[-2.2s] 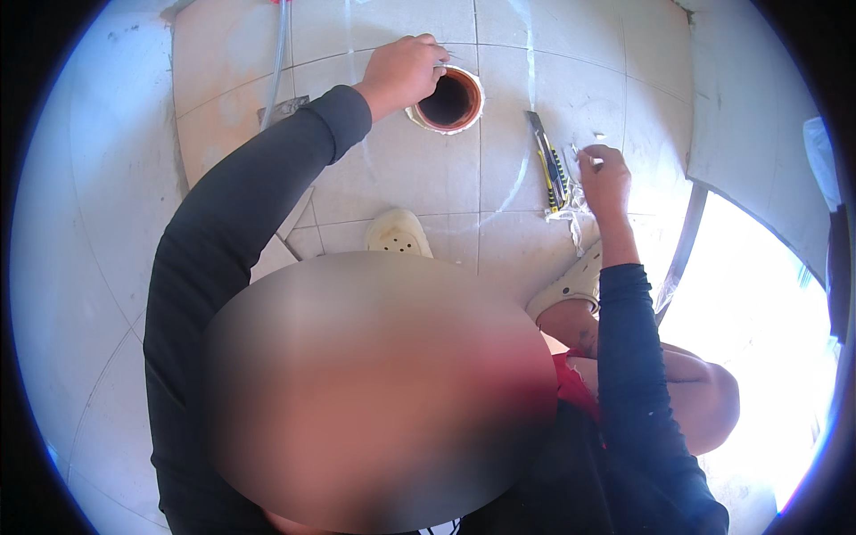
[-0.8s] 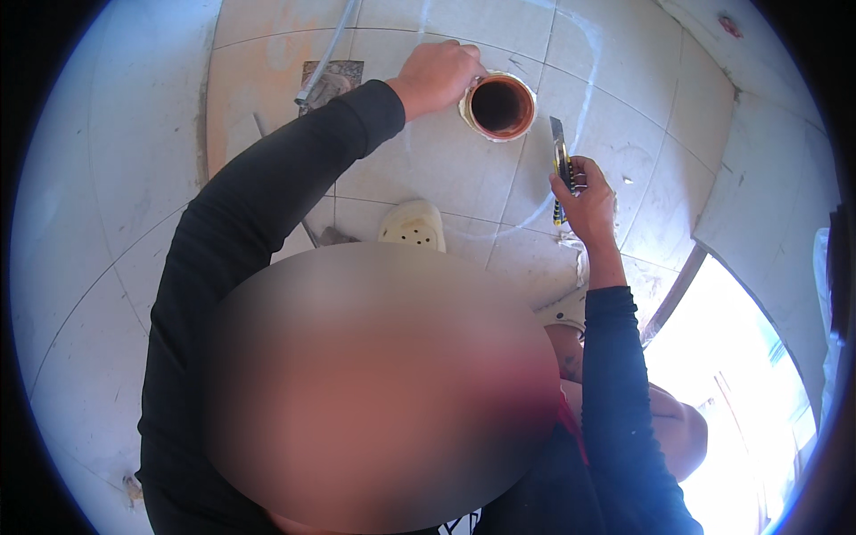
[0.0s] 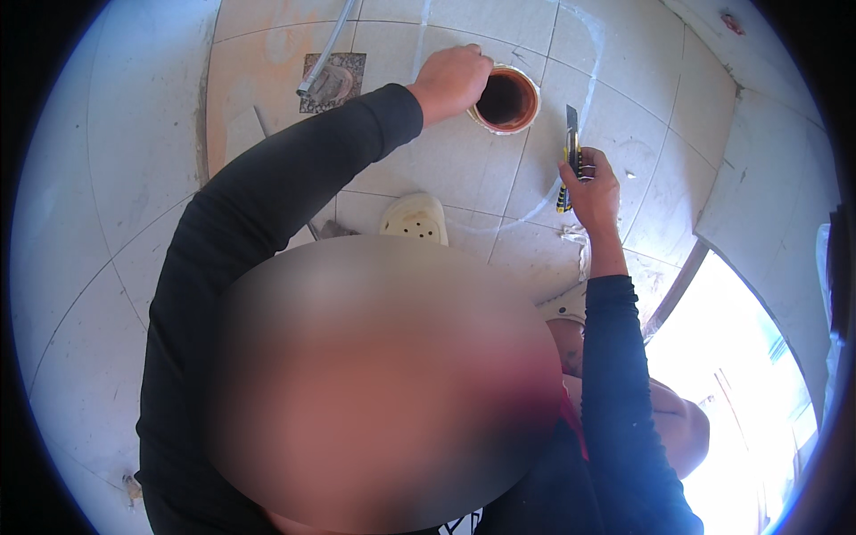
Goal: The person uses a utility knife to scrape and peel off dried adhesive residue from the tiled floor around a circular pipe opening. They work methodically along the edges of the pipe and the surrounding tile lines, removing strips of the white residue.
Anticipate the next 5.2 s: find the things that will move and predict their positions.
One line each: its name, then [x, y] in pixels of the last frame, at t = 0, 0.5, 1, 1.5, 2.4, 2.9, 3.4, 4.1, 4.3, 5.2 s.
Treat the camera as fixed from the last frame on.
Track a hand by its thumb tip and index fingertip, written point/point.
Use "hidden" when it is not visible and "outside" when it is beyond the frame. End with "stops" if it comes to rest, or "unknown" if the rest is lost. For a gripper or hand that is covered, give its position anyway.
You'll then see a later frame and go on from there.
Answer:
yellow and black utility knife: [571, 158] [592, 163] [586, 161] [585, 160] [579, 160] [578, 157] [578, 157] [593, 148] stops
left hand: [477, 76]/[480, 71] [473, 74]/[470, 71] [466, 72]/[468, 68] [533, 100]/[523, 95] [468, 135]/[496, 97] [481, 169]/[496, 118] [495, 235]/[494, 216] [464, 68]/[470, 57] [477, 66]/[502, 55] [469, 71]/[504, 67]
right hand: [562, 165]/[579, 154] [581, 167]/[598, 160] [577, 164]/[593, 158] [577, 165]/[592, 159] [570, 165]/[587, 157] [570, 161]/[587, 155] [570, 160]/[589, 154] [584, 156]/[598, 148] [593, 158]/[605, 153] [591, 156]/[603, 153]

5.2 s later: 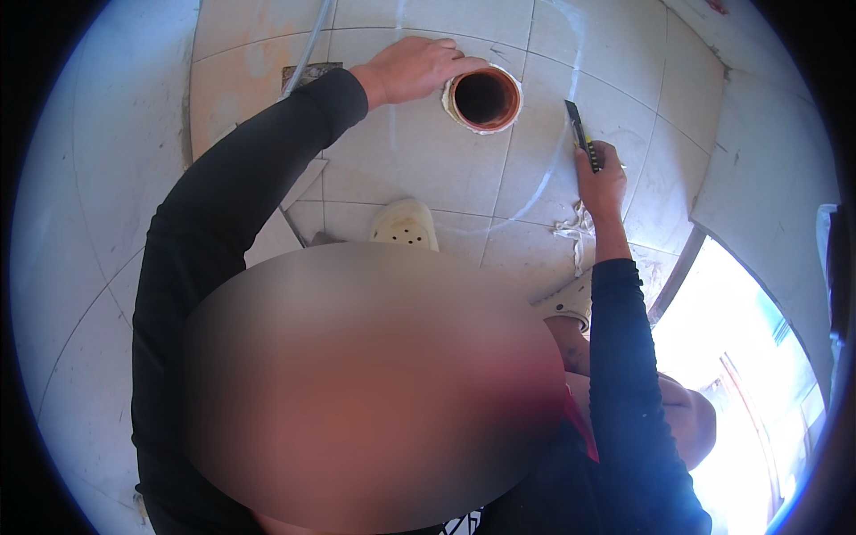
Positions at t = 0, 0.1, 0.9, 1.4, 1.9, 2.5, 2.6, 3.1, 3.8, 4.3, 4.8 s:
yellow and black utility knife: [586, 143] [585, 143] [584, 145] [586, 146] [584, 145] [609, 150] [611, 153] [528, 272] [593, 223] [598, 201] [586, 192]
left hand: [449, 71]/[484, 65] [448, 73]/[477, 62] [438, 87]/[440, 73] [434, 99]/[438, 85] [437, 149]/[441, 135] [553, 262]/[564, 250] [541, 241]/[550, 230] [509, 196]/[503, 187] [514, 169]/[507, 162] [505, 170]/[497, 160] [733, 244]/[726, 200]
right hand: [580, 149]/[592, 145] [579, 149]/[591, 145] [577, 149]/[591, 144] [577, 151]/[589, 146] [578, 150]/[589, 145] [601, 152]/[613, 148] [603, 154]/[616, 149] [526, 277]/[539, 267] [589, 224]/[602, 220] [601, 188]/[616, 188] [731, 56]/[635, 37]

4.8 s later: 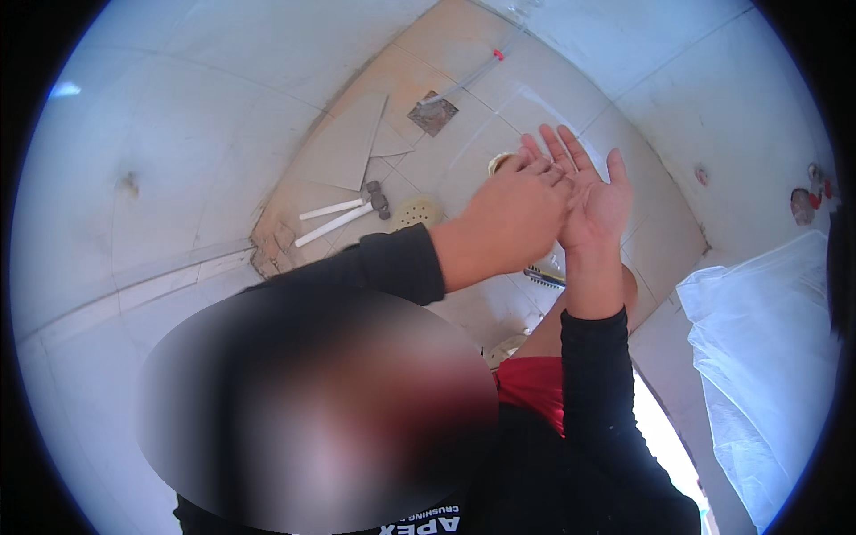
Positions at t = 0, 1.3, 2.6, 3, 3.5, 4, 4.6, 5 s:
left hand: [570, 208]/[569, 189] [532, 345]/[527, 338] [520, 347]/[517, 338] [550, 370]/[553, 350] [551, 397]/[562, 352] [543, 405]/[551, 358] [547, 401]/[552, 358] [539, 405]/[543, 360]
right hand: [613, 150]/[560, 134] [571, 413]/[570, 417] [631, 336]/[628, 333] [544, 199]/[549, 198] [495, 184]/[507, 173] [497, 184]/[509, 178] [496, 184]/[506, 179] [482, 183]/[509, 181]

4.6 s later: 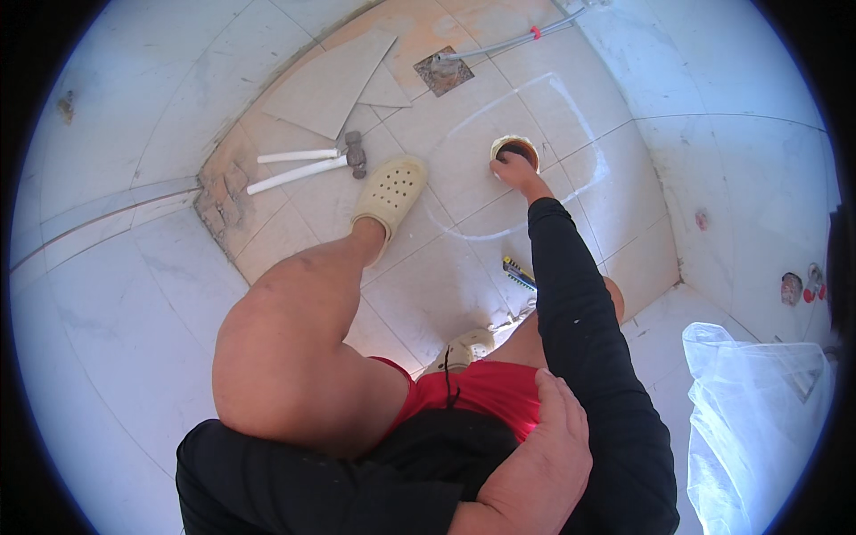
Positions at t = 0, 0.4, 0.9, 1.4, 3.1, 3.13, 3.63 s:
left hand: [558, 446]/[565, 400] [553, 452]/[559, 403] [549, 444]/[554, 391] [544, 431]/[557, 381] [428, 187]/[414, 177] [427, 166]/[414, 157] [516, 126]/[510, 120]
right hand: [489, 163]/[498, 160] [474, 159]/[500, 162] [469, 166]/[505, 163] [468, 166]/[505, 162] [437, 168]/[439, 174] [441, 171]/[442, 176] [518, 271]/[514, 287]

